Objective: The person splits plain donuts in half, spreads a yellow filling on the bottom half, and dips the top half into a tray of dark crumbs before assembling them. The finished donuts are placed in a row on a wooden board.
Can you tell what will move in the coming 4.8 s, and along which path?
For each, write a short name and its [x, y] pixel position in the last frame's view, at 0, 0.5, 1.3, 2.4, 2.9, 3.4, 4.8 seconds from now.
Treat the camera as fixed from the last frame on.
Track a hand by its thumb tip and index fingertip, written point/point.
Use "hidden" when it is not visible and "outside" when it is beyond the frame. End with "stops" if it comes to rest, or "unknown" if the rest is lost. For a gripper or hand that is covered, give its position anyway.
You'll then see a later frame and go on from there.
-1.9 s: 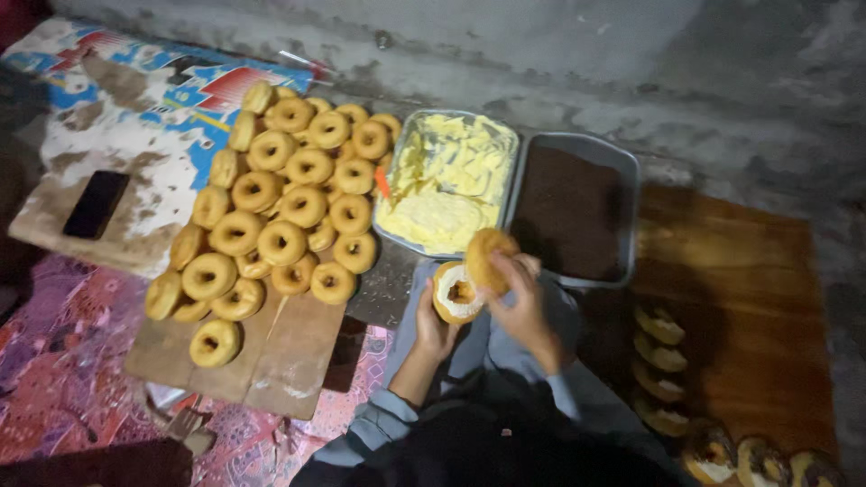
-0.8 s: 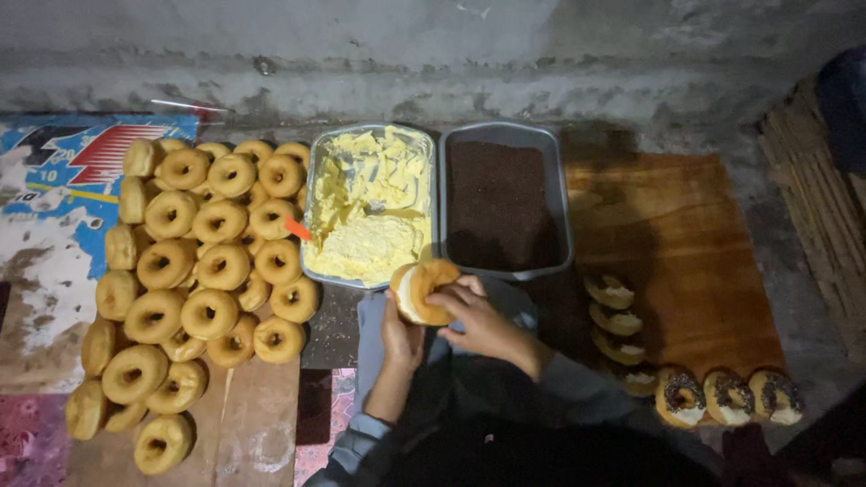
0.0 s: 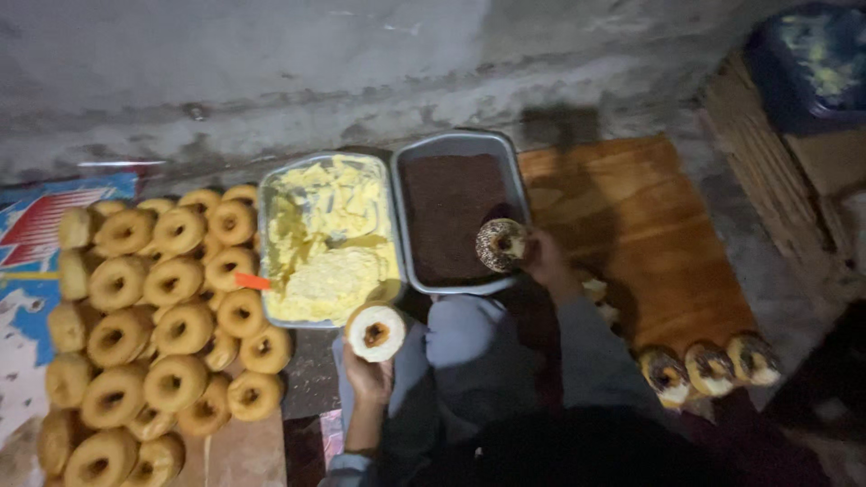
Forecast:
ring donut: [502, 245] [578, 245] [570, 252] stops
ring donut: [375, 333] [366, 335] [471, 262] [575, 219] [560, 226] stops
ring donut: [173, 383] [173, 383] [173, 383] [173, 383] [173, 383] [173, 383] [220, 367]
ring donut: [253, 396] [253, 396] [253, 396] [253, 396] [253, 396] [247, 385] [254, 415]
left hand: [344, 334]/[362, 313] [336, 336]/[356, 313] [400, 318]/[418, 319] [391, 326]/[410, 320] [388, 330]/[406, 320] [231, 401]/[243, 399] [216, 367]/[190, 377]
right hand: [530, 229]/[518, 223] [592, 239]/[595, 236] [479, 255]/[479, 241] [595, 215]/[602, 212] [555, 257]/[558, 251] [466, 342]/[459, 326] [419, 352]/[421, 330]

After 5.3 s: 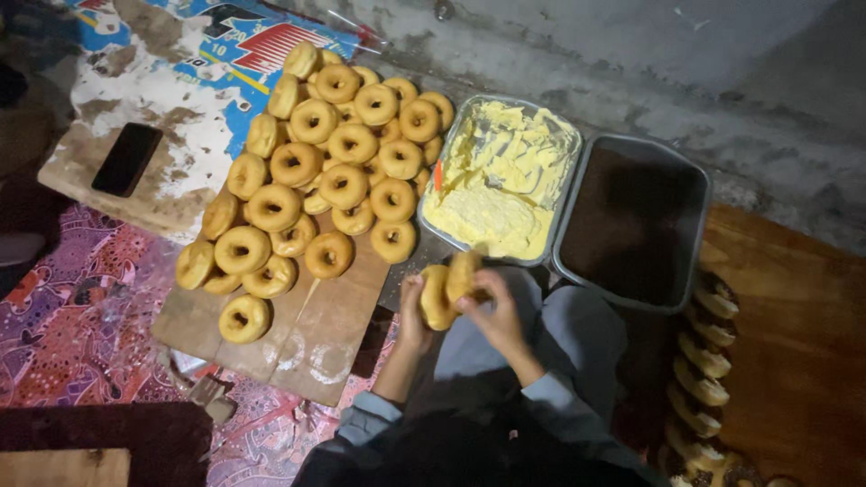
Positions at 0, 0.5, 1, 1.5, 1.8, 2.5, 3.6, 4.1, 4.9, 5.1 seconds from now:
ring donut: [463, 276] [467, 226] [463, 231] [459, 259] [509, 270] [577, 277] [638, 269] [736, 275] [728, 275] [728, 275]
ring donut: [436, 298] [436, 271] [442, 268] [446, 280] [476, 279] [509, 292] [491, 305] [490, 303] [568, 324] [628, 249]
left hand: [418, 279]/[423, 280] [403, 260]/[429, 251] [404, 263]/[436, 252] [419, 259]/[456, 248] [447, 259]/[482, 253] [474, 270]/[503, 264] [459, 287]/[490, 286] [459, 281]/[489, 283] [537, 292]/[553, 303] [518, 280]/[536, 287]
right hand: [468, 296]/[483, 274] [465, 245]/[458, 229] [457, 254]/[457, 234] [467, 283]/[461, 261] [509, 301]/[513, 275] [557, 303]/[572, 277] [676, 267]/[667, 260] [766, 280]/[772, 273] [590, 298]/[573, 288] [636, 248]/[640, 240]

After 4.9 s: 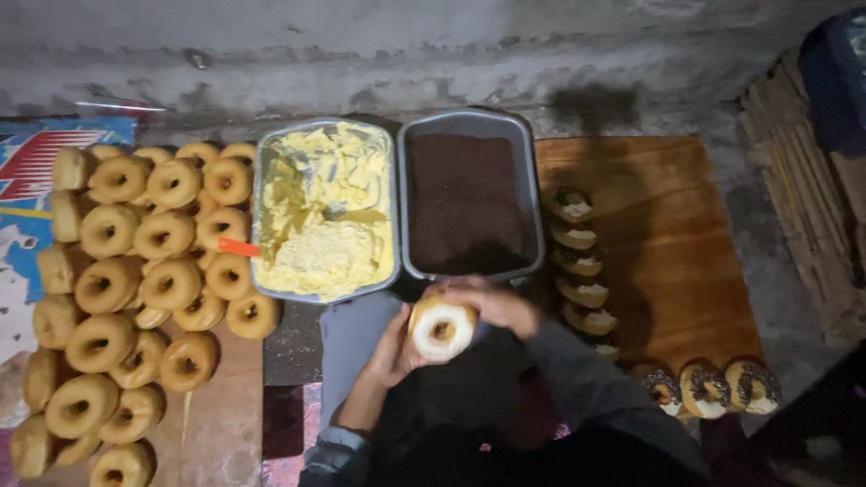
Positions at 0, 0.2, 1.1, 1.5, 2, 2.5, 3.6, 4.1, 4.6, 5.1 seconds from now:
ring donut: [441, 329] [470, 226] [576, 186] [558, 177] [559, 172] [558, 182] stops
ring donut: [81, 407] [81, 407] [81, 407] [81, 407] [81, 407] [81, 407] [81, 407] [81, 407] [77, 411] [371, 344]
ring donut: [120, 469] [120, 469] [120, 469] [120, 469] [120, 469] [120, 469] [120, 469] outside [89, 460] [298, 377]
left hand: [403, 310]/[425, 311] [375, 312]/[396, 309] [384, 312]/[404, 302] [384, 314]/[408, 302] [382, 316]/[405, 301] [379, 316]/[403, 300] outside/[188, 486] outside [76, 401]/[26, 436] [265, 374]/[274, 362]
right hand: [449, 293]/[434, 290] [476, 221]/[479, 211] [603, 182]/[599, 178] [572, 163]/[585, 162] [544, 179]/[577, 159] [518, 239]/[551, 225] [443, 352]/[464, 312] [448, 345]/[466, 299] [434, 353]/[452, 320] [373, 345]/[363, 324]

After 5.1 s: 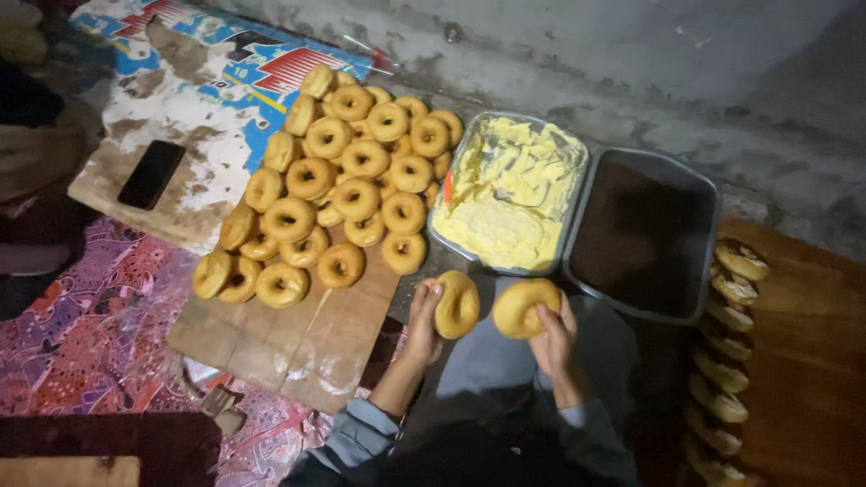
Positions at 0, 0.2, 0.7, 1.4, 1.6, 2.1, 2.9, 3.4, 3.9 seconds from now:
ring donut: [526, 308] [499, 325] [507, 219] [475, 269] [529, 225] [512, 259] [646, 234] [657, 259] [782, 260]
ring donut: [456, 304] [479, 307] [454, 286] [457, 283] [473, 284] [487, 291] [539, 321] [527, 313] [530, 318]
left hand: [440, 287]/[446, 283] [463, 292]/[478, 287] [419, 271]/[450, 268] [432, 265]/[469, 256] [435, 274]/[470, 263] [458, 263]/[491, 259] [512, 294]/[538, 300] [495, 292]/[522, 299] [493, 293]/[524, 307]
right hand: [535, 308]/[530, 288] [515, 310]/[520, 286] [494, 243]/[489, 225] [481, 285]/[474, 263] [507, 242]/[504, 228] [504, 287]/[504, 261] [642, 232]/[653, 219] [695, 261]/[681, 252] [815, 263]/[823, 256]

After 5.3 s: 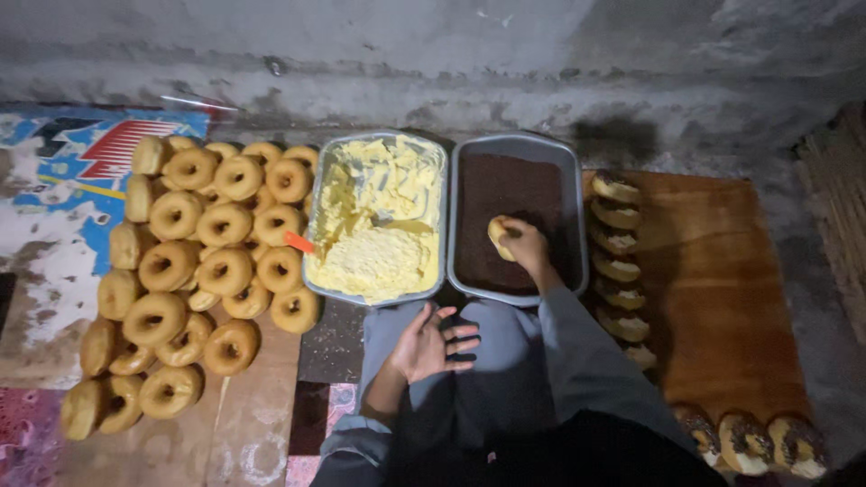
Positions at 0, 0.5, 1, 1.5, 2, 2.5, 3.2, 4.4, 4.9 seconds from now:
ring donut: [503, 238] [598, 285] [716, 418] [713, 428] [708, 426] [708, 426] hidden hidden hidden
left hand: [426, 304]/[453, 312] outside/[590, 486] outside [516, 457]/[524, 440] [463, 402]/[474, 408] [453, 417]/[471, 416] outside/[268, 484] [345, 468]/[366, 446] [294, 290]/[287, 278]
right hand: [496, 238]/[500, 222] [631, 291]/[617, 280] [738, 419]/[761, 414] [749, 413]/[741, 412] [728, 409]/[733, 415] [501, 409]/[512, 382] [480, 410]/[480, 378] [479, 398]/[481, 366] [479, 395]/[479, 366]

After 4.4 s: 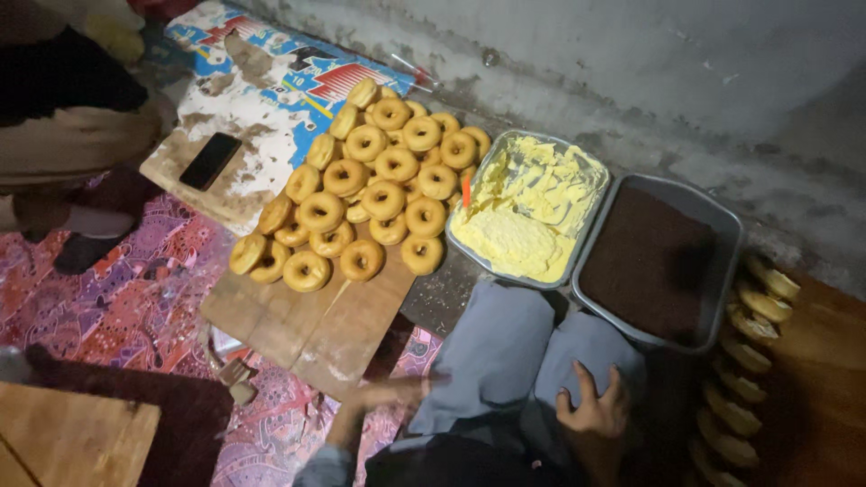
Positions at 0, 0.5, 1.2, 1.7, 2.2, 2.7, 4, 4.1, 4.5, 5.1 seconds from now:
ring donut: [426, 218] [426, 218] [426, 218] [417, 287] [579, 353] [542, 343] [453, 279] [476, 250] [456, 273] [505, 266]
ring donut: [422, 253] [425, 255] [420, 254] [408, 334] [481, 386] [433, 352] [449, 302] [456, 293] [450, 298] [475, 291]
left hand: [424, 388]/[441, 385] [428, 236]/[426, 226] [424, 219]/[429, 233] [403, 311]/[404, 301] [463, 391]/[469, 347] [430, 330]/[455, 323] [424, 279]/[454, 272] [429, 278]/[451, 269] [425, 273]/[454, 267] [447, 272]/[475, 266]
right hand: [564, 391]/[579, 363] [566, 387]/[578, 361] [563, 386]/[578, 359] [567, 380]/[584, 359] [587, 360]/[585, 341] [579, 349]/[562, 326] [465, 301]/[454, 282] [480, 279]/[470, 258] [463, 298]/[453, 277] [498, 300]/[490, 272]

